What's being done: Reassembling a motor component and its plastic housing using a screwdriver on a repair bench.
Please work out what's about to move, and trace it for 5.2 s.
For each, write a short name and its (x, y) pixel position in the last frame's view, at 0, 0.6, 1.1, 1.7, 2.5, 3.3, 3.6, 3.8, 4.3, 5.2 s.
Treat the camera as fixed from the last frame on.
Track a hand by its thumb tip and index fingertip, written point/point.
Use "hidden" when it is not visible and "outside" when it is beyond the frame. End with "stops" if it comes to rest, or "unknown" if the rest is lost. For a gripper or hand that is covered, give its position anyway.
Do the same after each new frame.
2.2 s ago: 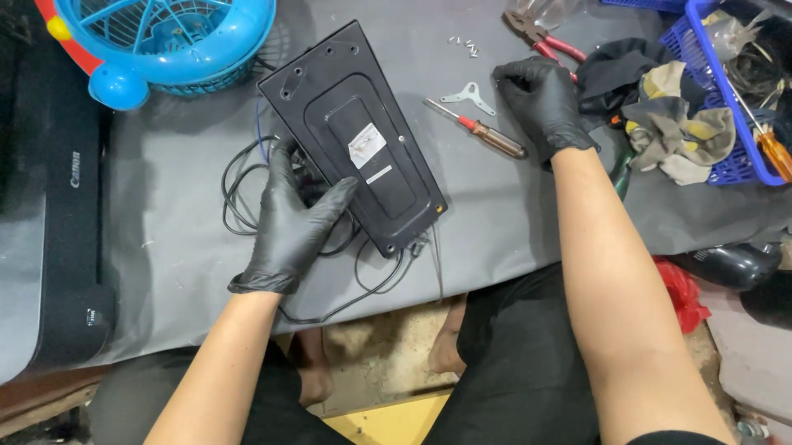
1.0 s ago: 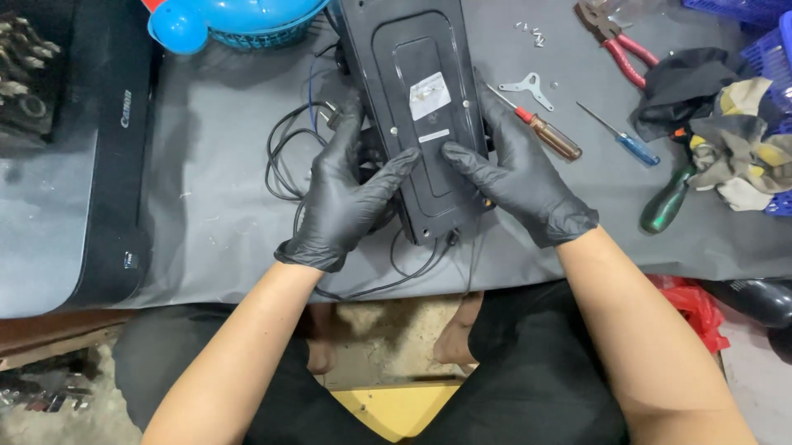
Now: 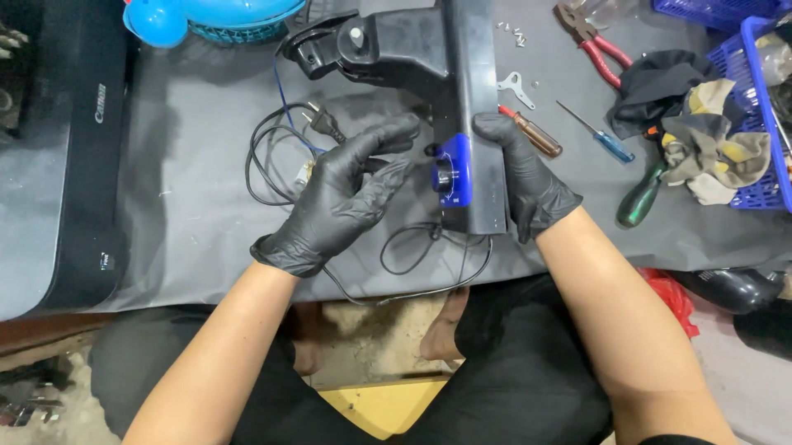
black fan base with blue dial panel: (460, 105) (469, 106) (470, 98) (478, 92) (449, 98) (463, 102) (460, 103) (446, 106) (448, 47) (454, 51)
small silver screw: (537, 83) (537, 83) (537, 83) (537, 83) (537, 83) (504, 64) (482, 51) (460, 39) (346, 101) (341, 106)
left hand: (407, 170)/(413, 124) (388, 141)/(386, 115) (298, 84)/(286, 69) (303, 80)/(301, 67) (303, 74)/(315, 77) (313, 76)/(329, 79) (321, 89)/(336, 71) (323, 91)/(334, 70) (337, 105)/(335, 65) (353, 121)/(347, 75)
right hand: (476, 122)/(449, 132) (479, 96)/(436, 101) (497, 111)/(459, 102) (467, 129)/(447, 112) (468, 109)/(457, 84) (535, 78)/(538, 69) outside (469, 45)/(492, 31) (369, 106)/(366, 95) (361, 109)/(361, 90)

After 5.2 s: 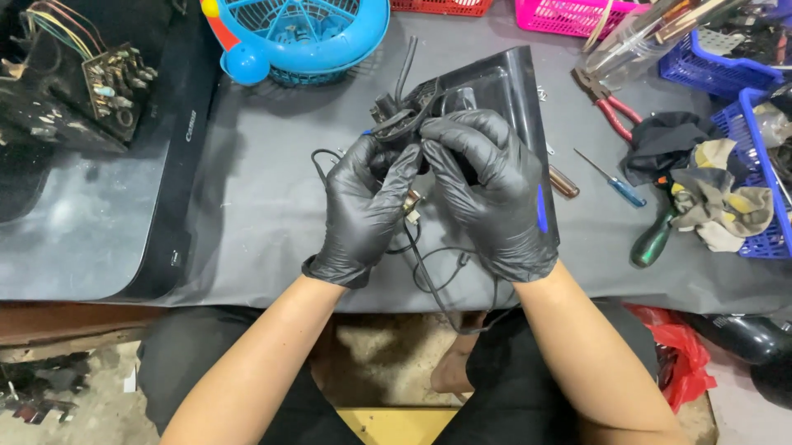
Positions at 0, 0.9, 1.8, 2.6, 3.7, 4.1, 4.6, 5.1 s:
black fan base with blue dial panel: (501, 105) (493, 101) (457, 179) (462, 188) (454, 193) (460, 185) (459, 185) (500, 204)
small silver screw: (421, 140) hidden (446, 108) (445, 118) (439, 121) (465, 100) (487, 114) (560, 144)
left hand: (415, 153)/(414, 117) (413, 134)/(409, 116) (426, 152)/(435, 140) (414, 160)/(425, 141) (405, 145)/(410, 147) (385, 143)/(376, 134) (359, 132)/(359, 138) (389, 142)/(393, 133)
right hand: (428, 143)/(432, 129) (428, 152)/(428, 144) (454, 112)/(456, 110) (454, 127)/(450, 115) (446, 125)/(442, 116) (467, 105)/(471, 101) (490, 115)/(496, 112) (566, 144)/(574, 143)

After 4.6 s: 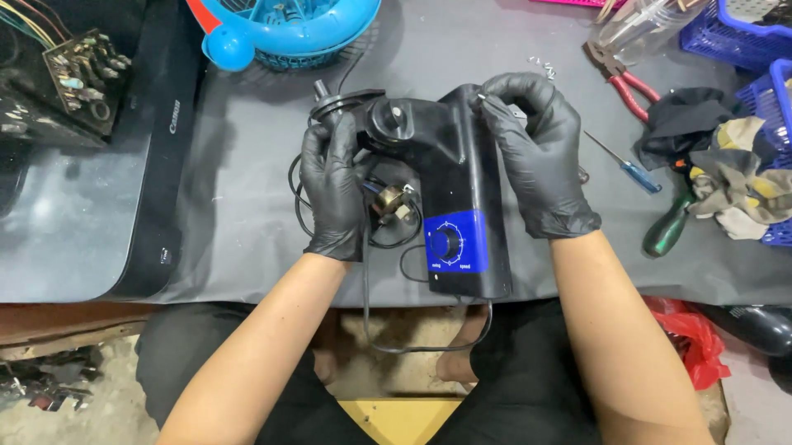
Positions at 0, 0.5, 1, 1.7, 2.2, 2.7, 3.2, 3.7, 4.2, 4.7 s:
black fan base with blue dial panel: (453, 176) (495, 198) (499, 201) (464, 193) (477, 199) (475, 194) (477, 194) (464, 199) (445, 208) (444, 211)
small silver screw: (481, 98) (561, 130) (586, 132) (483, 94) (494, 92) (507, 90) (497, 106) (464, 106) (427, 125) (426, 127)
left hand: (345, 121)/(346, 128) (375, 132)/(380, 121) (413, 152)/(397, 123) (398, 143)/(401, 111) (475, 208)/(475, 146) (466, 197)/(453, 127) (466, 197)/(452, 126) (433, 162)/(424, 124) (402, 124)/(393, 125) (409, 128)/(395, 129)
right hand: (485, 99)/(492, 95) (567, 130)/(576, 129) (592, 138)/(595, 133) (489, 99)/(491, 95) (495, 101)/(483, 96) (516, 95)/(514, 87) (503, 108)/(502, 101) (468, 122)/(475, 116) (437, 139)/(435, 125) (434, 149)/(427, 133)

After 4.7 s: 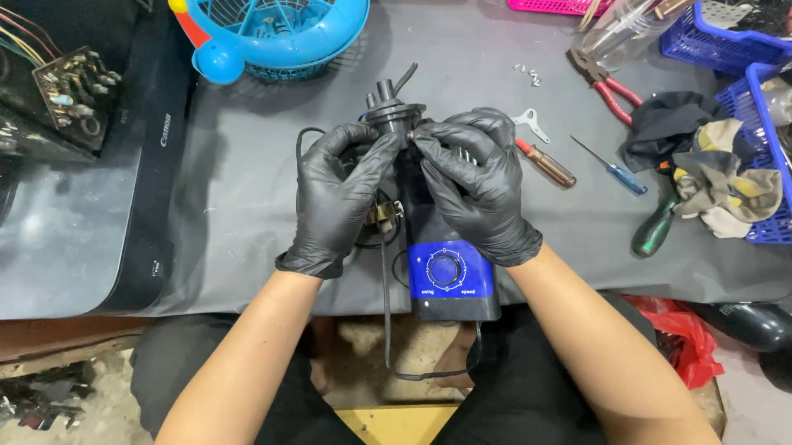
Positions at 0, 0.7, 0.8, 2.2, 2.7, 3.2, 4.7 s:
screwdriver with brown handle and red collar: (540, 158) (540, 158) (540, 158) (588, 85) (513, 134) (516, 138) (527, 148)
right hand: (420, 156)/(413, 140) (429, 153)/(424, 136) (429, 152)/(426, 134) (597, 102)/(613, 84) (524, 138)/(531, 121) (524, 148)/(537, 127) (543, 156)/(552, 139)

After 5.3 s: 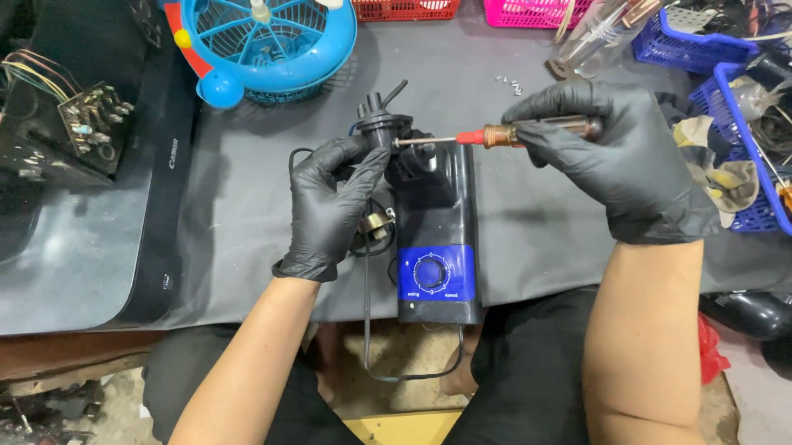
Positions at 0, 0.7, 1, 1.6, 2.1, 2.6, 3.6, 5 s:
left hand: (381, 155)/(377, 152) (376, 153)/(374, 152) (376, 154)/(369, 160) stops
right hand: (510, 129)/(509, 117) (553, 81)/(534, 112) (535, 101)/(539, 108) (541, 103)/(532, 119) (536, 113)/(541, 90) (543, 127)/(547, 92) (532, 107)/(531, 103) (532, 108)/(533, 111)

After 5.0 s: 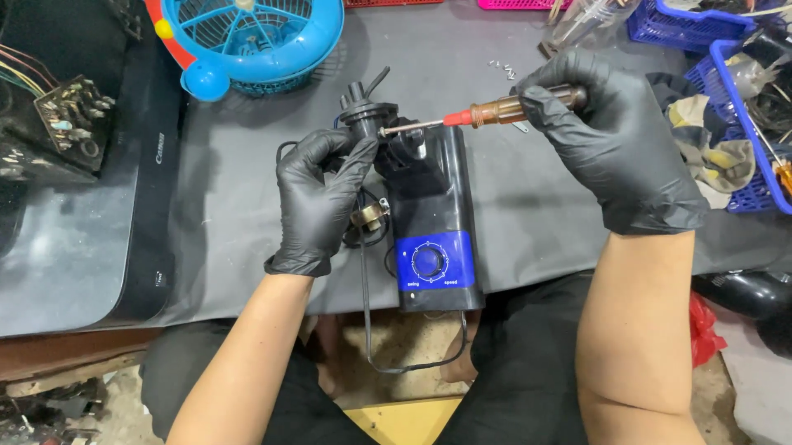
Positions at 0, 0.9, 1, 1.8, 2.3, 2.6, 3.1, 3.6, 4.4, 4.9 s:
black fan base with blue dial panel: (428, 203) (429, 206) (427, 206) (403, 169) (384, 143) (390, 139) (394, 151) (385, 148) (383, 165) (385, 173)
small silver screw: (382, 131) (382, 134) (381, 134) (419, 172) hidden hidden hidden (437, 206) (376, 127) (379, 131)
screwdriver with brown handle and red collar: (488, 114) (486, 120) (485, 121) (521, 146) (532, 156) (535, 159) (550, 177) (517, 162) (483, 106) (445, 95)
left hand: (368, 144)/(362, 154) (370, 146)/(362, 154) (371, 147)/(362, 153) (390, 153)/(370, 149) (410, 185)/(377, 161) (426, 207)/(387, 176) (419, 204)/(378, 174) (402, 177)/(371, 161) (361, 139)/(341, 137) (362, 139)/(346, 142)
right hand: (524, 93)/(525, 96) (524, 117)/(524, 103) (524, 108)/(525, 116) (562, 147)/(560, 126) (574, 152)/(577, 137) (579, 143)/(558, 147) (583, 167)/(569, 161) (564, 141)/(535, 152) (505, 112)/(495, 100) (447, 108)/(443, 89)

